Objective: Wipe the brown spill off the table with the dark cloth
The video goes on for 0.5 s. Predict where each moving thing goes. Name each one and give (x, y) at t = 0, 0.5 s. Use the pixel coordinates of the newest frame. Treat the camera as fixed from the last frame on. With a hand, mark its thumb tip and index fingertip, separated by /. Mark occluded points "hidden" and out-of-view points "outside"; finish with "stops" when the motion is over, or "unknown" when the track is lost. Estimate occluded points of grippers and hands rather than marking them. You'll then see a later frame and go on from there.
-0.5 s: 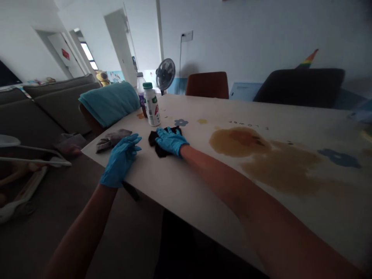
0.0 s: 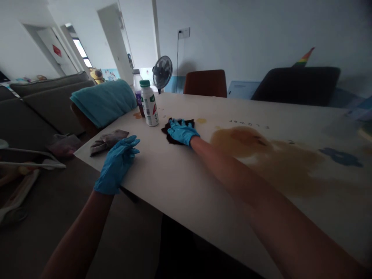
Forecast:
dark cloth: (176, 131) (150, 168)
right hand: (168, 128)/(169, 121) (138, 177)/(131, 160)

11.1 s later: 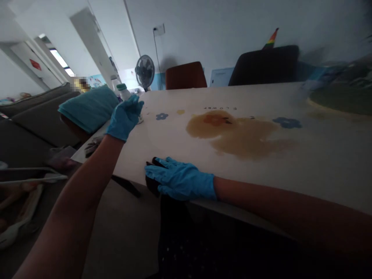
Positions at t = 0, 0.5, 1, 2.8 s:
dark cloth: (156, 176) (149, 171) (148, 172) (147, 137)
left hand: (132, 102)/(132, 95) (136, 118)/(140, 117) (156, 126)/(159, 125) (111, 145)/(114, 141)
right hand: (157, 189)/(144, 173) (152, 182)/(142, 161) (153, 178)/(139, 164) (132, 136)/(135, 129)

